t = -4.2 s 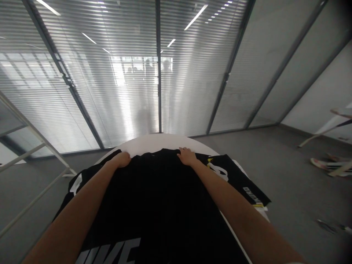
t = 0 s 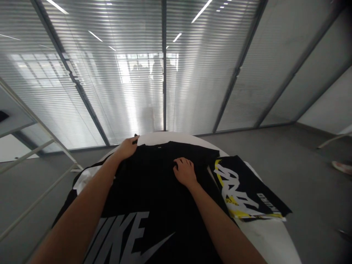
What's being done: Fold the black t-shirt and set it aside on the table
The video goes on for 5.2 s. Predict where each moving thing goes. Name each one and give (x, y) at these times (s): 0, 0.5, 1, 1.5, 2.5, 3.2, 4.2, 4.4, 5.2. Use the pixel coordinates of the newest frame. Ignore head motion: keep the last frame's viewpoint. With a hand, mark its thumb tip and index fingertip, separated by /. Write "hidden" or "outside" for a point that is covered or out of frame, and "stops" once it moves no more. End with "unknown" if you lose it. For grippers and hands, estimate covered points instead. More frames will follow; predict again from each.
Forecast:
black Nike t-shirt: hidden (158, 204) (160, 204) (160, 204) (167, 203) stops
right hand: (176, 166)/(174, 161) (176, 166)/(174, 162) (176, 166)/(174, 161) (177, 166)/(174, 162) (215, 154)/(217, 154) (204, 142)/(201, 136) (194, 173)/(193, 164) (195, 179)/(194, 168) (192, 157)/(191, 151)

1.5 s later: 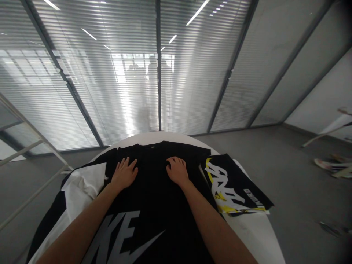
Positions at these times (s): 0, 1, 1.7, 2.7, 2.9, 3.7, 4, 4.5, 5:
black Nike t-shirt: (152, 204) (160, 202) (159, 202) (159, 203) (159, 203) (158, 203) (161, 203) stops
right hand: (169, 165)/(167, 161) (206, 153)/(209, 153) (196, 142)/(193, 135) (186, 172)/(185, 163) (186, 178)/(186, 167) (184, 156)/(183, 151) (175, 156)/(178, 149) (186, 151)/(188, 146) (180, 148)/(181, 151)

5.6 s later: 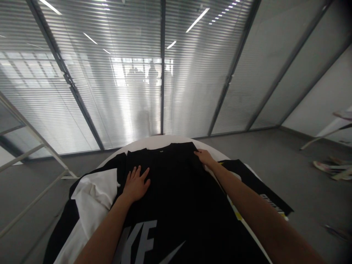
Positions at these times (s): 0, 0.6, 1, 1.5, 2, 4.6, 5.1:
black Nike t-shirt: (173, 208) (173, 207) (165, 210) (154, 214) (153, 215) (180, 204) (179, 213)
left hand: (149, 180)/(149, 168) (145, 172)/(146, 168) (117, 161)/(125, 159) (131, 162)/(136, 163) (138, 158)/(140, 158) unknown
right hand: (195, 152)/(193, 153) (186, 146)/(185, 148) unknown

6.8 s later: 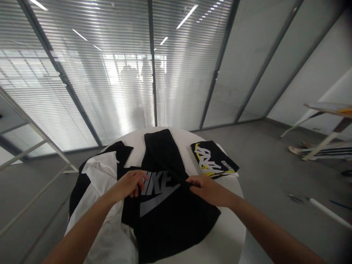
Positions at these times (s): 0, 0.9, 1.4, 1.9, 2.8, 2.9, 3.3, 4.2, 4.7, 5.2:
black Nike t-shirt: (168, 191) (165, 188) (164, 189) (163, 192) (162, 192) (162, 192) (162, 192) (162, 192) (164, 185) (164, 184)
left hand: (145, 174)/(148, 183) (142, 209)/(141, 191) (142, 229)/(151, 207) (131, 242)/(145, 209) (151, 180)/(152, 168) (151, 179)/(152, 168) (150, 180)/(152, 169) (152, 144)/(149, 140) (151, 143)/(149, 139) (151, 141)/(148, 138)
right hand: (191, 188)/(185, 190) (189, 261)/(178, 223) (199, 245)/(187, 242) (203, 253)/(194, 258) (176, 189)/(173, 175) (176, 190)/(174, 176) (179, 196)/(175, 181) (166, 147)/(167, 142) (173, 141)/(172, 137) (175, 135)/(175, 133)

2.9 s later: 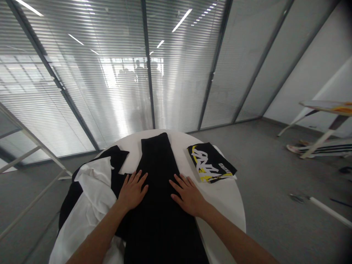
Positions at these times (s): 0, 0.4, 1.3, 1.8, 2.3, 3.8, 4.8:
black Nike t-shirt: (161, 197) (161, 197) (161, 197) (162, 189) (162, 188) (163, 181) (162, 180)
left hand: (147, 185)/(148, 173) (146, 186)/(148, 174) (148, 148)/(146, 144) (147, 147)/(145, 143) (147, 144)/(144, 141) (146, 141)/(144, 139) (145, 144)/(146, 141)
right hand: (173, 195)/(170, 181) (176, 202)/(172, 186) (162, 150)/(164, 144) (170, 144)/(169, 140) (172, 138)/(172, 136) (170, 131)/(170, 131) (176, 137)/(175, 136)

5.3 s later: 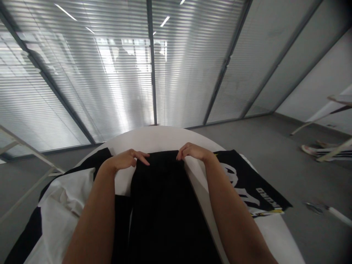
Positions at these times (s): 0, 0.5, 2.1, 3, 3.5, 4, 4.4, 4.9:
black Nike t-shirt: (167, 205) (166, 208) (169, 216) (170, 217) (171, 215) (171, 217) (172, 220) (174, 222)
left hand: (135, 164)/(147, 165) (156, 155)/(153, 148) unknown
right hand: (183, 156)/(179, 159) (164, 152)/(166, 145) (179, 158)/(179, 151) (177, 154)/(180, 151) (181, 144)/(183, 143) (184, 144)/(185, 145) (189, 145)/(189, 145) (192, 156)/(191, 154)

